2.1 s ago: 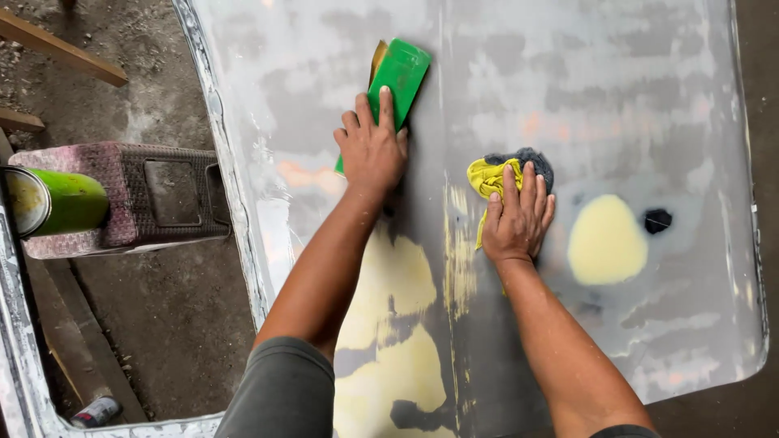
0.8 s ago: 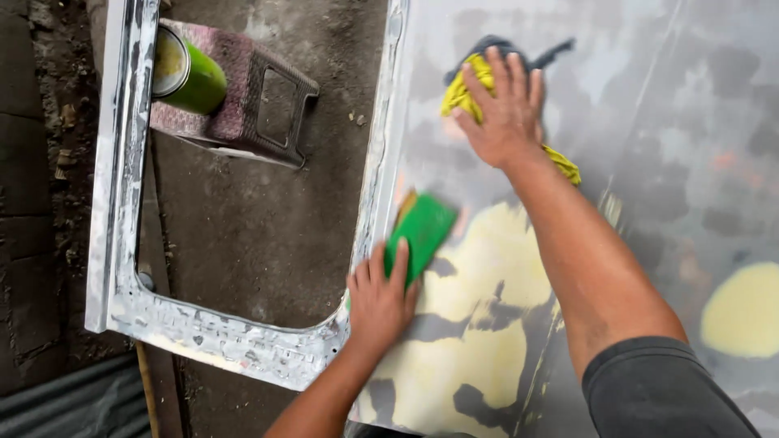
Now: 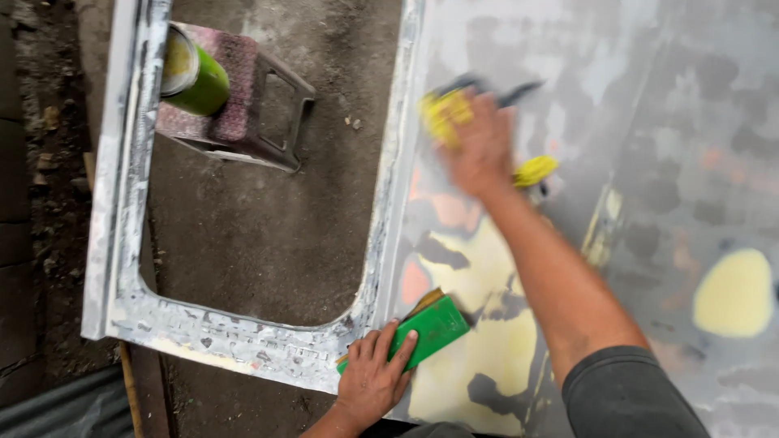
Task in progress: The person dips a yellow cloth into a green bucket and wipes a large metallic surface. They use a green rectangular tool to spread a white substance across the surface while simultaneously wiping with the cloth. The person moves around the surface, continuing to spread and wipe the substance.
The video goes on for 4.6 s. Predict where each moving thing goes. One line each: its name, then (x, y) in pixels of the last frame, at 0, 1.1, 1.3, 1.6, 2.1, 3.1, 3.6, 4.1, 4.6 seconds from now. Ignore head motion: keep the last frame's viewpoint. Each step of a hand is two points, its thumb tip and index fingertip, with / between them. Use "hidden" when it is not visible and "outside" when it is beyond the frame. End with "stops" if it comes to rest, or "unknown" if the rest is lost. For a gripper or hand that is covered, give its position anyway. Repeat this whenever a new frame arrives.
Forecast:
green sanding block: (416, 335) (426, 289) (439, 235) (447, 118) (454, 178) (453, 75) (412, 371) outside (408, 328)
yellow and grey cloth: (463, 112) (524, 257) (525, 256) (526, 259) (526, 257) (529, 261) (523, 256) (385, 361) (533, 348)
left hand: (410, 370)/(413, 332) (418, 329)/(420, 287) (431, 272)/(433, 228) (449, 159)/(440, 112) (444, 217)/(445, 173) (457, 113)/(444, 66) (402, 411)/(407, 371) outside (408, 360)/(398, 326)
right hand: (439, 146)/(448, 110) (502, 282)/(521, 252) (502, 283)/(521, 252) (504, 287)/(522, 255) (502, 283)/(520, 252) (504, 286)/(523, 254) (500, 280)/(516, 249) (381, 388)/(368, 357) (508, 372)/(526, 343)

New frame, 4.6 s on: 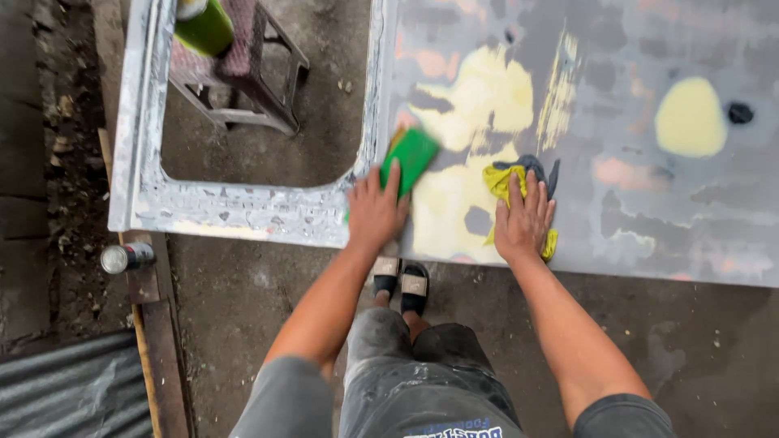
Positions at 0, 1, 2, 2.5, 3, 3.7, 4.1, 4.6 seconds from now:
green sanding block: (403, 164) (404, 239) (413, 125) (415, 175) (408, 239) (415, 227) (422, 71) (421, 162)
yellow and grey cloth: (517, 180) (518, 178) (518, 179) (517, 176) (517, 178) (514, 170) (493, 98) (495, 83)
left hand: (406, 200)/(394, 162) (405, 266)/(398, 227) (414, 165)/(406, 127) (411, 209)/(408, 170) (402, 267)/(405, 226) (403, 260)/(410, 222) (422, 112)/(417, 71) (409, 193)/(417, 155)
right hand: (498, 209)/(511, 179) (500, 201)/(516, 173) (501, 205)/(515, 175) (500, 203)/(514, 175) (501, 202)/(514, 174) (497, 193)/(514, 163) (478, 124)/(490, 95) (485, 105)/(496, 78)

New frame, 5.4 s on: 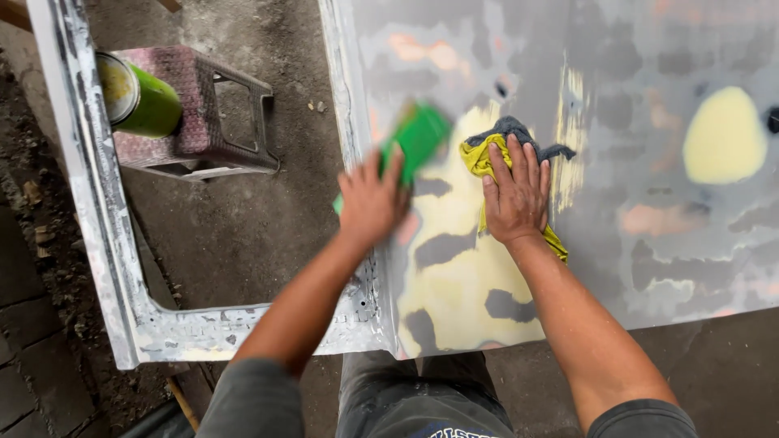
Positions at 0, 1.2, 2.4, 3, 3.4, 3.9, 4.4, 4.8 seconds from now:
green sanding block: (407, 147) (430, 293) (406, 418) (415, 338) (504, 314) (654, 311) (651, 254) (754, 226)
yellow and grey cloth: (497, 147) (461, 77) (451, 333) (546, 290) (526, 326) (674, 328) (726, 272) outside
left hand: (407, 188)/(396, 149) (408, 325)/(427, 290) outside/(407, 415) (416, 372)/(406, 334) (506, 330)/(518, 304) (662, 325)/(665, 305) (643, 287)/(648, 248) (743, 265)/(752, 223)
right hand: (487, 179)/(494, 144) (452, 107)/(460, 68) (456, 363)/(436, 346) (541, 299)/(546, 282) (519, 339)/(529, 314) (680, 335)/(694, 310) (717, 304)/(761, 273) (764, 267)/(765, 241)

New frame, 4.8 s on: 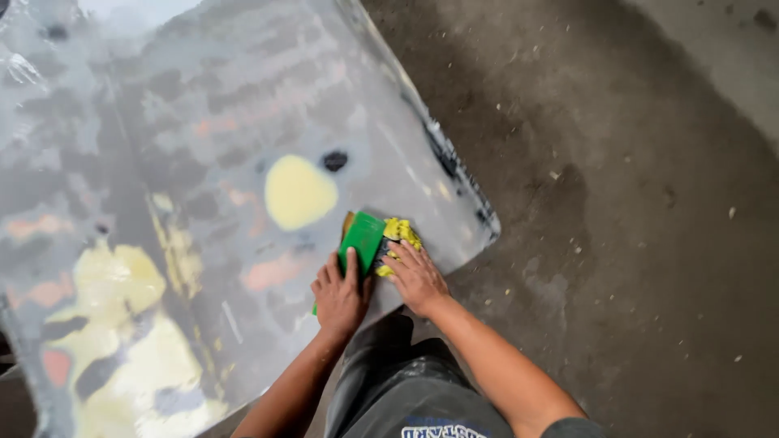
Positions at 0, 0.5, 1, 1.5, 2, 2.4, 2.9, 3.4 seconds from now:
green sanding block: (357, 249) (414, 183) (414, 174) (402, 128) (349, 42) outside outside outside
yellow and grey cloth: (397, 242) (446, 190) (456, 173) (436, 125) (387, 28) outside outside outside
left hand: (370, 280)/(350, 249) (424, 215)/(408, 184) (438, 191)/(409, 179) (427, 145)/(398, 129) (377, 58)/(346, 42) outside outside outside
right hand: (394, 274)/(386, 253) (441, 227)/(435, 203) (480, 190)/(460, 187) (446, 131)/(432, 122) (395, 30)/(382, 26) outside outside outside

